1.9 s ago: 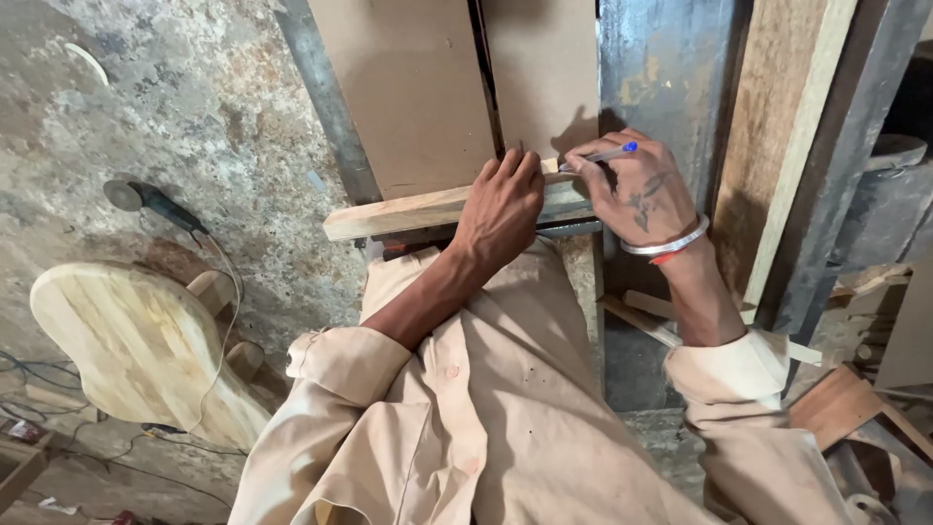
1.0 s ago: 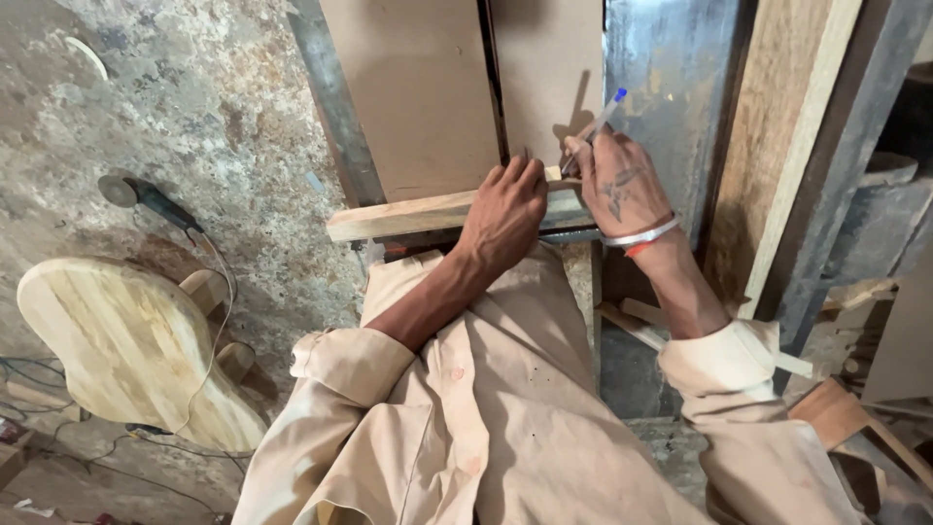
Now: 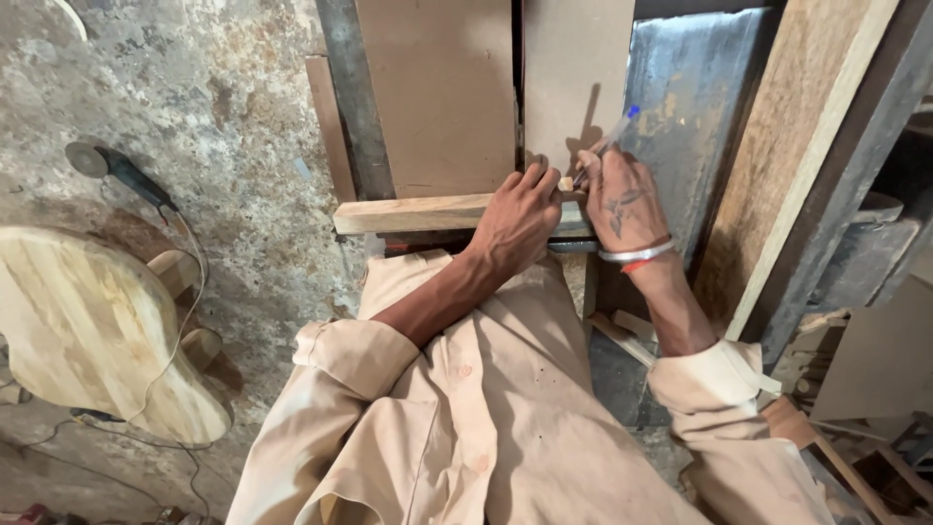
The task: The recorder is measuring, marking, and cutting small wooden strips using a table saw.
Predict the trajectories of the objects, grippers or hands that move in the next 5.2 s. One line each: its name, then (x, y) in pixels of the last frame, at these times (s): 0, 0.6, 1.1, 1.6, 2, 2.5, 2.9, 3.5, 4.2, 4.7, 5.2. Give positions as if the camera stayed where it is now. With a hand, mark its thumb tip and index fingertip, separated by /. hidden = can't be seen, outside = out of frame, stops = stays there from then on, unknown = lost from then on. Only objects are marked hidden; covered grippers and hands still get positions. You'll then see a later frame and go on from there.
clear ballpoint pen with blue end: (608, 143) (615, 142) (621, 164) (651, 215) (599, 222) (663, 324) (395, 340) (265, 189) outside hidden hidden
small wooden block: (564, 184) (565, 183) (565, 182) (561, 185) (548, 194) (454, 206) (212, 287) outside outside outside outside
blue pen cap: hidden hidden hidden hidden hidden hidden (237, 290) (4, 390) outside hidden hidden
left hand: (535, 223)/(538, 206) (540, 214)/(545, 193) (533, 219)/(545, 193) (559, 233)/(546, 191) (549, 234)/(530, 188) (470, 215)/(472, 199) (197, 275)/(219, 284) outside outside outside outside
right hand: (586, 150)/(595, 164) (589, 149)/(591, 167) (596, 165)/(588, 170) (649, 183)/(644, 161) (584, 208)/(577, 196) (660, 287)/(673, 260) (365, 347)/(377, 306) (239, 183)/(245, 173) outside outside outside

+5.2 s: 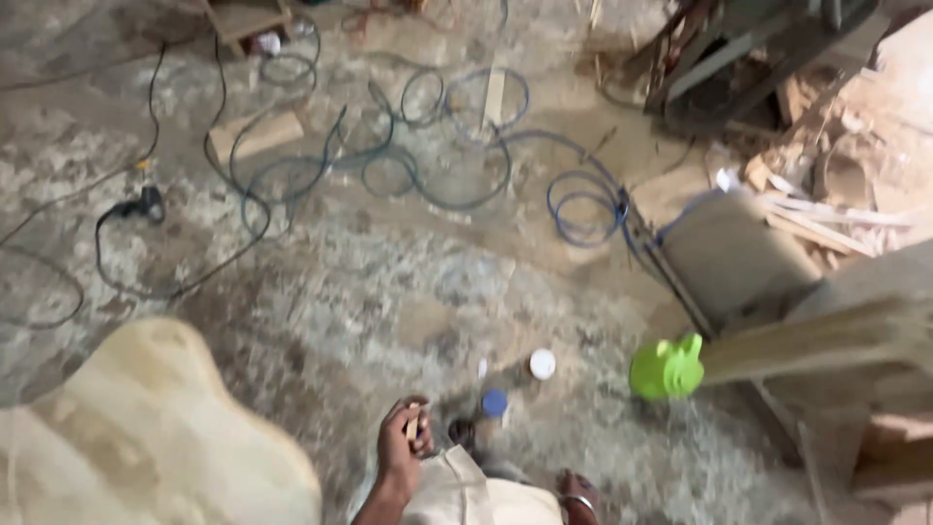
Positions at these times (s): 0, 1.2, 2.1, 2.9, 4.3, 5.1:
small wooden block: (413, 426) outside outside outside hidden hidden
left hand: (409, 403)/(421, 397) outside outside outside outside outside
right hand: (568, 461)/(563, 462) (618, 95)/(614, 107) outside outside outside outside

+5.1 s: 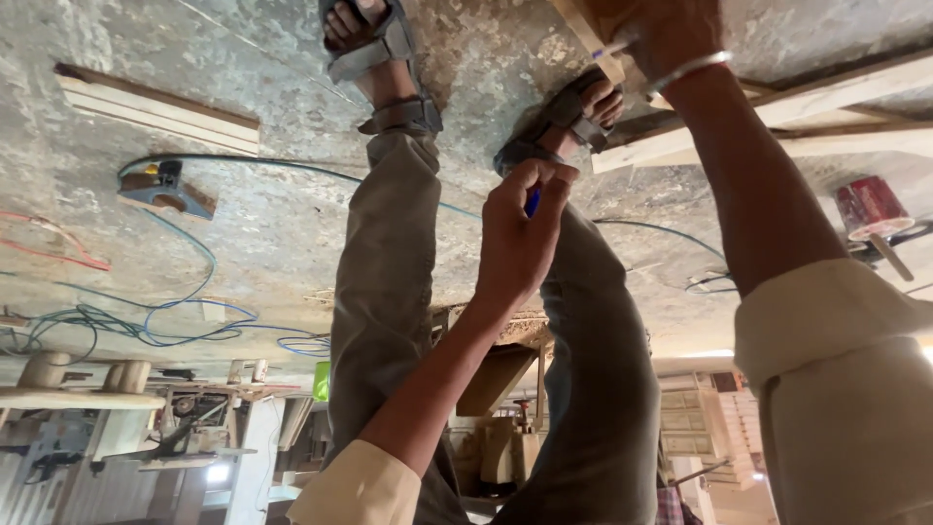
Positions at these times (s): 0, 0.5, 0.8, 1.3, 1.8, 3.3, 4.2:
clear ballpoint pen with blue end: (618, 45) (621, 52) (620, 58) (618, 65) (615, 50) hidden (658, 57)
shallow wooden drawer: (598, 17) (602, 22) (600, 27) (602, 32) (603, 37) (656, 30) (621, 19)
left hand: (561, 176)/(572, 176) (567, 178)/(579, 177) (569, 180)/(577, 180) (564, 169)/(578, 182) (567, 166)/(579, 187) (570, 165)/(583, 172) (584, 176)/(590, 182)
right hand: (623, 38)/(623, 38) (640, 46)/(628, 33) (628, 42)/(628, 41) (626, 40)/(625, 42) (626, 40)/(628, 40) (693, 16)/outside (627, 57)/(634, 50)

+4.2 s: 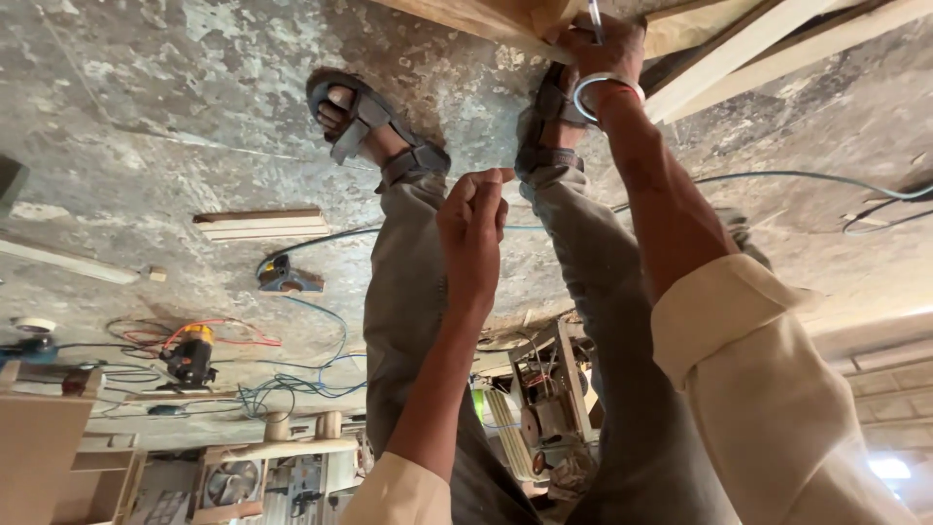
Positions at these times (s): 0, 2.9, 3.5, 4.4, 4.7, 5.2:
clear ballpoint pen with blue end: (595, 17) hidden outside outside outside hidden
shallow wooden drawer: (503, 15) outside hidden hidden hidden hidden
left hand: (491, 176)/(512, 177) outside outside outside outside outside
right hand: (561, 33)/(569, 22) outside outside outside outside (339, 511)/(336, 505)

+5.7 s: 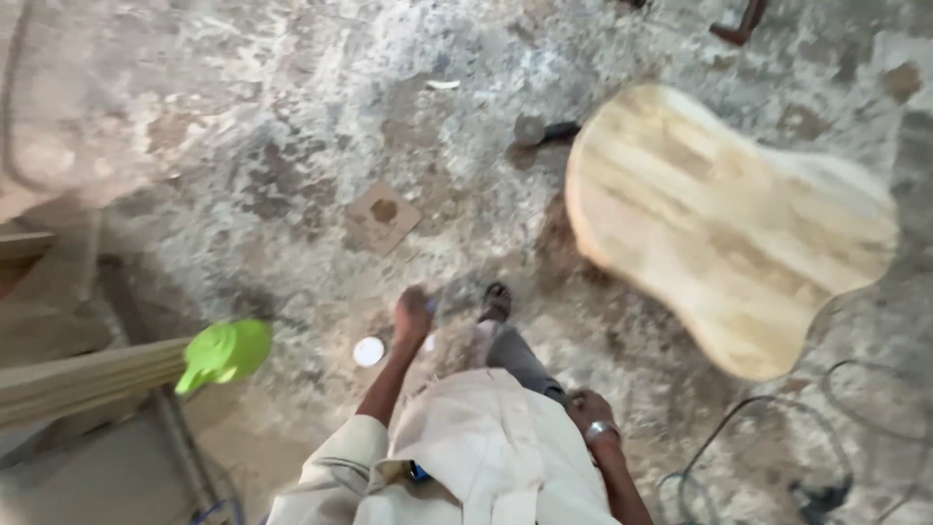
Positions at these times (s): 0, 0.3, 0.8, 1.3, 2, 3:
left hand: (428, 299)/(422, 292) (388, 259)/(400, 270) (426, 65)/(418, 70) outside outside outside
right hand: (561, 401)/(570, 401) (575, 277)/(582, 280) (579, 84)/(574, 80) outside outside outside

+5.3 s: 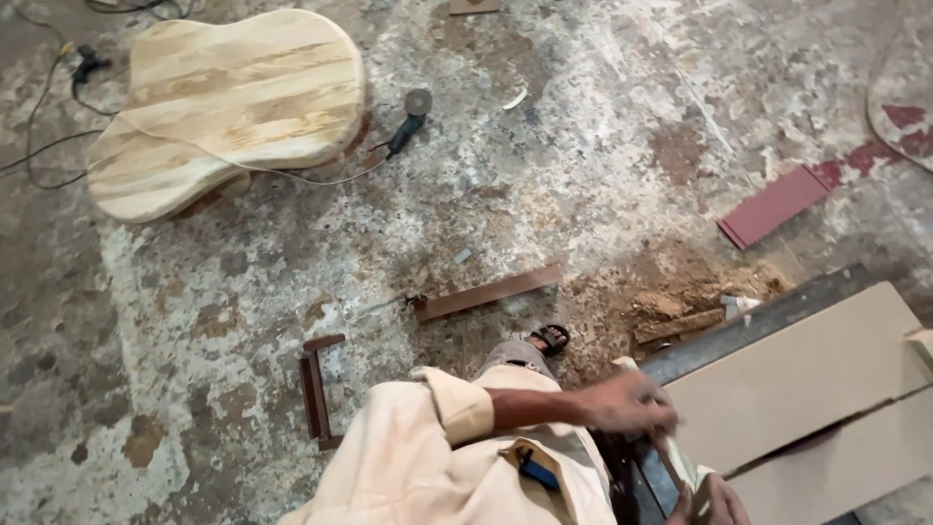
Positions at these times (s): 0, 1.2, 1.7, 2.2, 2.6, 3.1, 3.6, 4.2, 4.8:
long pale wooden strip: (682, 464) (618, 402) (609, 409) (591, 415) (592, 393) (586, 391) (586, 394) (599, 384) (638, 368)
left hand: (676, 424)/(672, 436) (607, 311)/(601, 315) (620, 322)/(617, 314) (618, 328)/(608, 323) (609, 311)/(606, 308) (605, 307)/(604, 303) (603, 303)/(597, 304) (641, 281)/(638, 282) (807, 323)/(806, 323)
right hand: (695, 491)/(722, 481) (682, 440)/(691, 402) (690, 410)/(701, 405) (696, 413)/(693, 416) (705, 412)/(700, 416) (694, 408)/(685, 410) (691, 404)/(688, 412) (705, 400)/(720, 404) (780, 363)/(811, 375)

